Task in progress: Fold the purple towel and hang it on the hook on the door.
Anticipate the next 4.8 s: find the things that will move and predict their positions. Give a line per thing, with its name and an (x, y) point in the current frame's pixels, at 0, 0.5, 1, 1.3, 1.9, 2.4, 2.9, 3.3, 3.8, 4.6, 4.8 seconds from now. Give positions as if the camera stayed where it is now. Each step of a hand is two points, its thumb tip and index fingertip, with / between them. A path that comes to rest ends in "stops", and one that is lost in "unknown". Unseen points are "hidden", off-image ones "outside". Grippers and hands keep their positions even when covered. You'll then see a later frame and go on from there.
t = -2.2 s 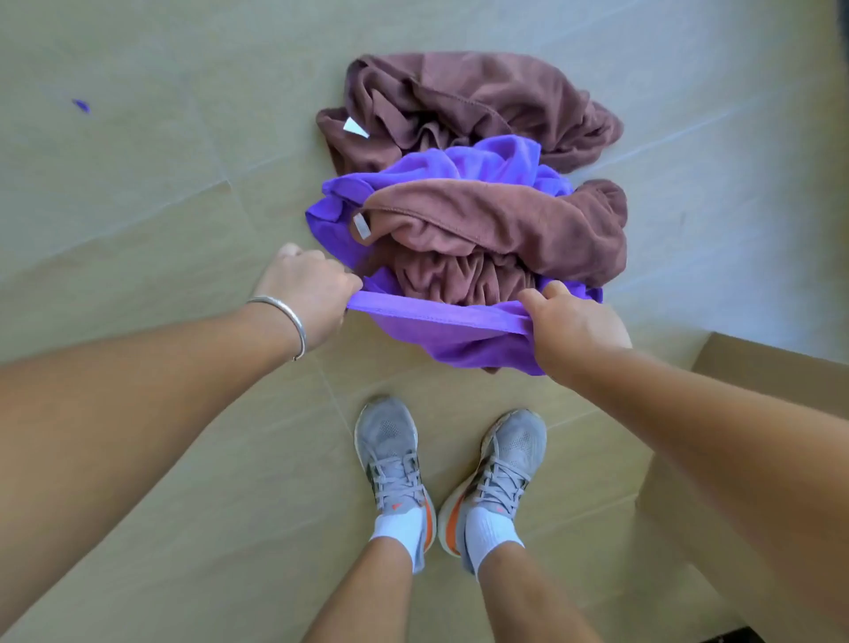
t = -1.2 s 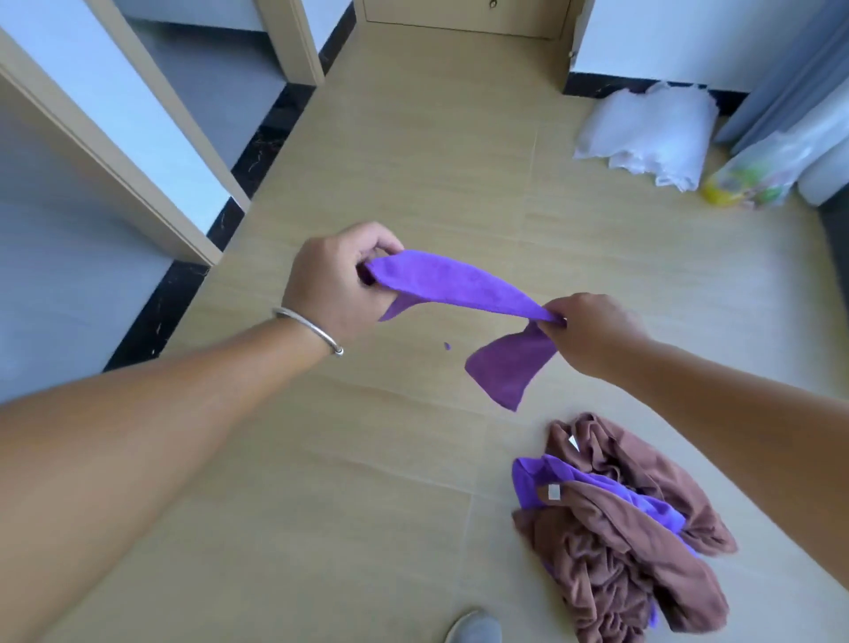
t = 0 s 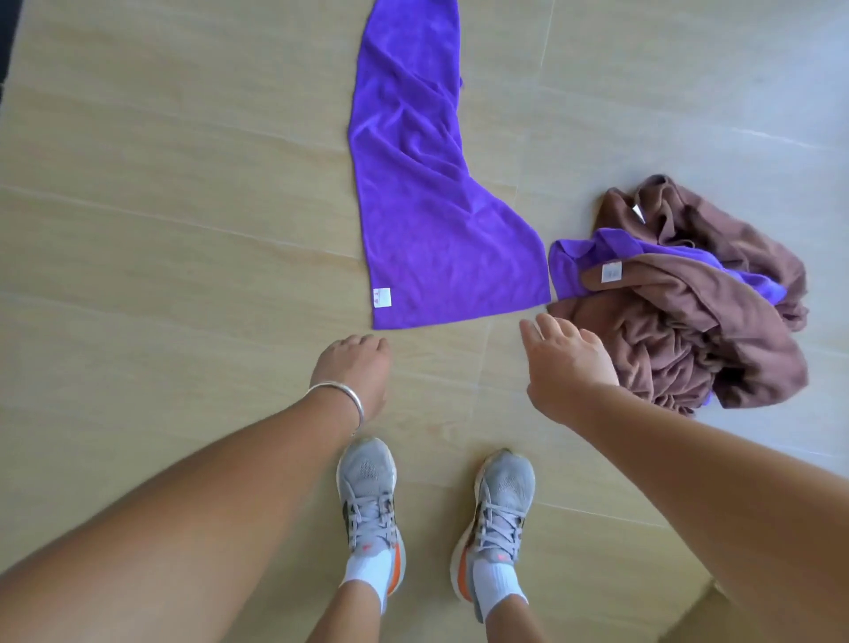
purple towel: (418, 179) (443, 230) (425, 255) (397, 268) (396, 240) (376, 216) (371, 216) outside (300, 17) (396, 312) (407, 297)
left hand: (376, 373)/(381, 351) (402, 323)/(403, 284) (364, 381)/(368, 381) (355, 400)/(350, 405) (407, 344)/(369, 349) (280, 232)/(225, 251) (180, 161)/(202, 189) unknown
right hand: (536, 374)/(525, 322) (528, 310)/(512, 283) (532, 390)/(525, 392) (478, 452)/(482, 417) (376, 362)/(402, 352) (447, 358)/(445, 350) (532, 181)/(506, 180) unknown

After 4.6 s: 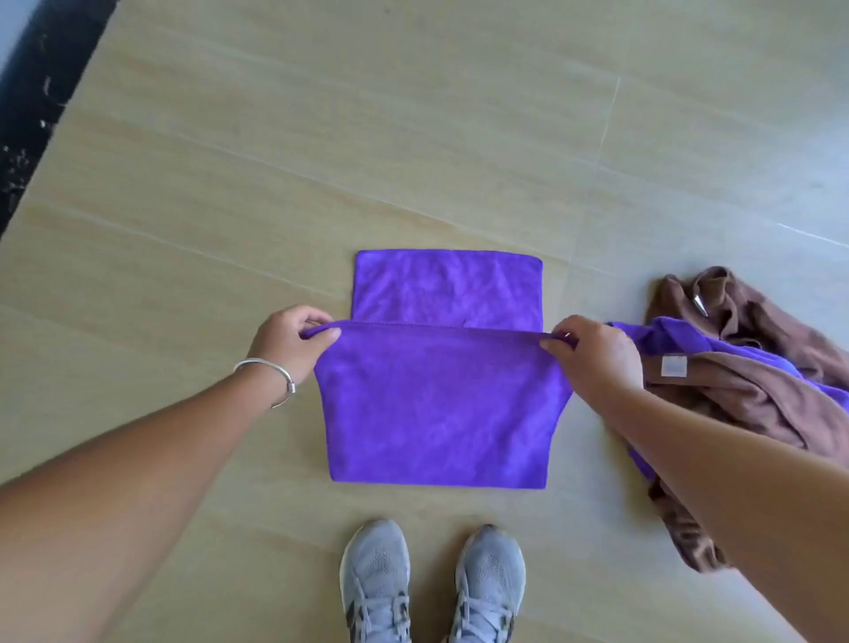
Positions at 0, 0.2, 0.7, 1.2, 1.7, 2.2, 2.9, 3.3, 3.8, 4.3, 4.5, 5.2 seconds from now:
purple towel: (442, 378) (444, 351) (441, 346) (440, 268) (438, 261) (405, 361) hidden hidden hidden hidden hidden hidden
left hand: (336, 333)/(335, 328) (351, 255)/(352, 254) (404, 338)/(394, 305) (404, 328)/(404, 290) (355, 322)/(373, 309) (335, 413)/(335, 391) unknown
right hand: (545, 339)/(554, 340) (523, 258)/(530, 256) (482, 342)/(487, 307) (476, 333)/(478, 298) (483, 358)/(476, 328) (536, 401)/(518, 393) unknown

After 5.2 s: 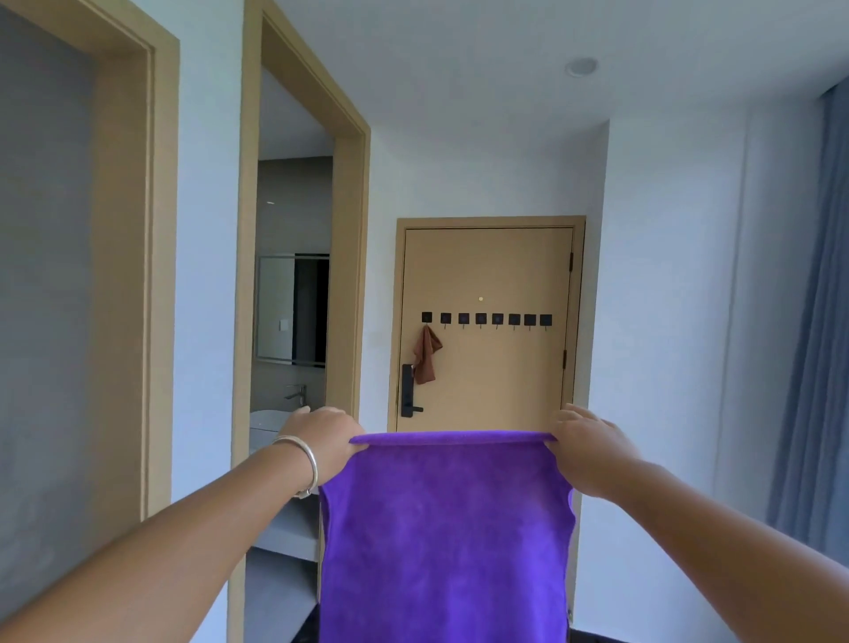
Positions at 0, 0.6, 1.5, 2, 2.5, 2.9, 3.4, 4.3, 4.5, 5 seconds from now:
purple towel: (448, 537) (426, 430) (413, 371) (404, 359) (432, 350) (428, 345) (414, 334) (436, 328) stops
left hand: (364, 429)/(349, 456) (375, 391)/(365, 408) (392, 356)/(382, 362) (393, 352)/(384, 358) (413, 343)/(407, 349) (413, 340)/(410, 344) (413, 332)/(413, 335) (428, 325)/(437, 323) (428, 325)/(437, 321) (436, 340)/(440, 338)
right hand: (548, 427)/(552, 447) (495, 393)/(494, 399) (469, 362)/(470, 369) (458, 356)/(459, 362) (469, 344)/(470, 350) (465, 342)/(465, 347) (459, 332)/(458, 337) (461, 325)/(454, 324) (456, 325)/(452, 322) (451, 342)/(449, 338)

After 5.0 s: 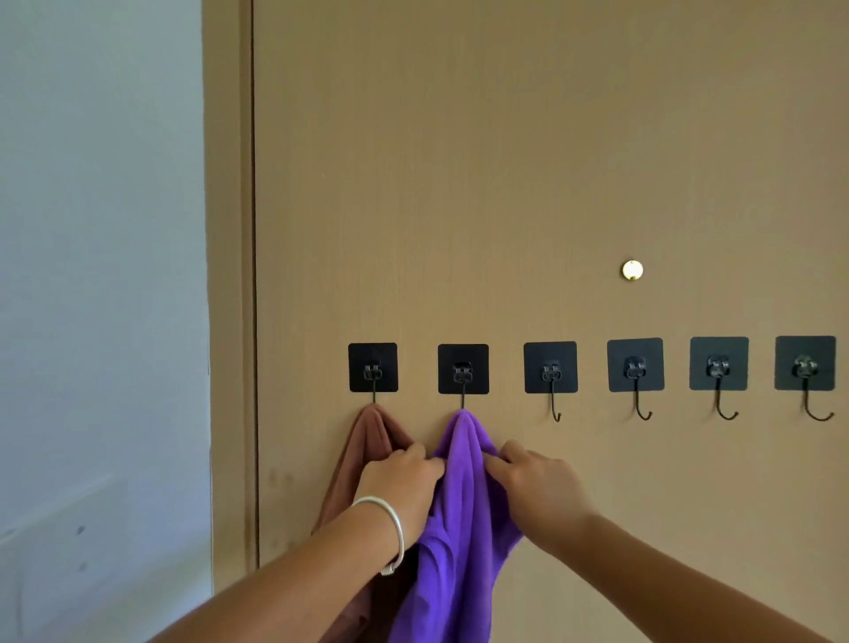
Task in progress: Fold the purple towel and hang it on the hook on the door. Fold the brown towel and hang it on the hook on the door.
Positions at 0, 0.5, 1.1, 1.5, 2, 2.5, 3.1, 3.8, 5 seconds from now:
purple towel: (458, 530) (490, 544) (506, 505) (506, 505) hidden hidden hidden hidden hidden
left hand: (427, 485)/(441, 466) (410, 495)/(437, 460) (657, 489)/(649, 453) outside unknown
right hand: (499, 486)/(482, 459) (504, 503)/(483, 476) (756, 555)/(738, 506) outside unknown

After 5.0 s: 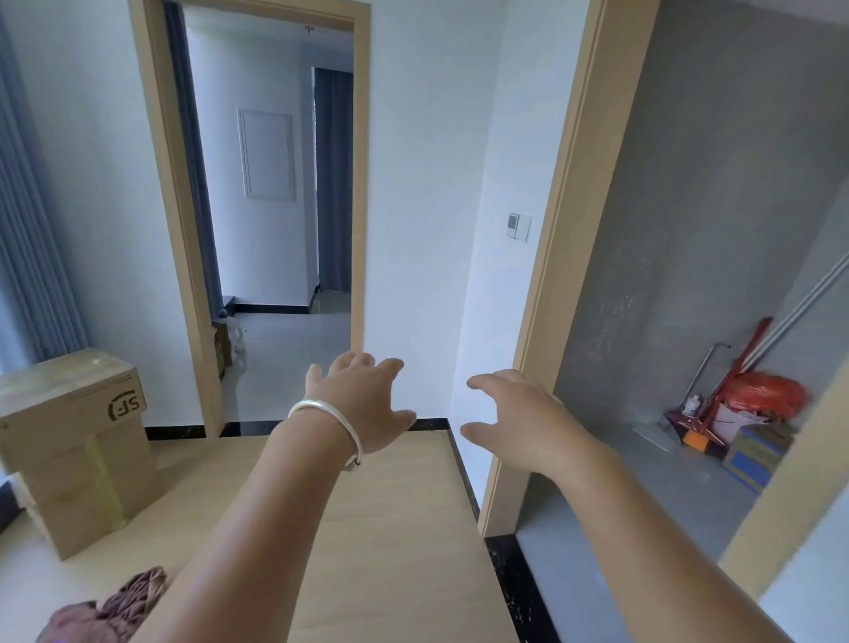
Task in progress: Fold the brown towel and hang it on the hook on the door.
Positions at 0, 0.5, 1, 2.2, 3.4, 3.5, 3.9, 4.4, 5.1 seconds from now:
brown towel: (88, 635) (88, 635) (88, 635) (88, 635) (88, 635) (88, 635) (88, 635) (88, 635) outside
left hand: (413, 402)/(401, 352) (370, 360)/(361, 332) (404, 308)/(393, 287) (265, 282)/(252, 272) (82, 376)/(43, 386) (70, 394)/(31, 408) (75, 454)/(40, 481) (103, 531)/(84, 559) (124, 639)/outside
right hand: (466, 418)/(466, 372) (407, 361)/(412, 333) (428, 306)/(433, 288) (283, 269)/(278, 258) (105, 344)/(69, 344) (89, 354)/(52, 356) (69, 413)/(30, 427) (75, 515)/(50, 543) (83, 635)/outside

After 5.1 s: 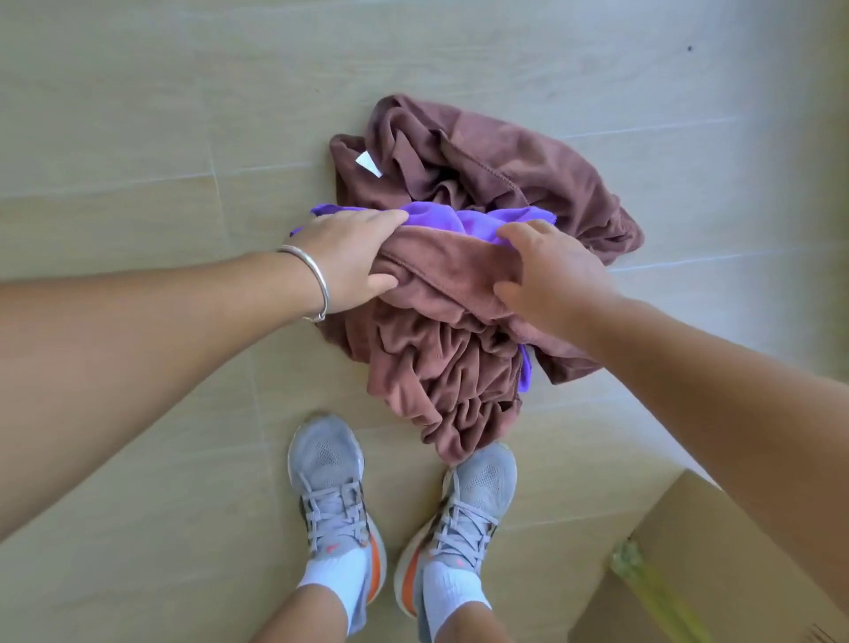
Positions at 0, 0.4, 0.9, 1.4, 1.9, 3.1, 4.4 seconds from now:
brown towel: (454, 269) (439, 281) hidden hidden hidden outside outside
left hand: (397, 275)/(400, 209) (347, 259)/(366, 253) outside unknown
right hand: (503, 280)/(500, 236) (520, 283)/(498, 264) unknown

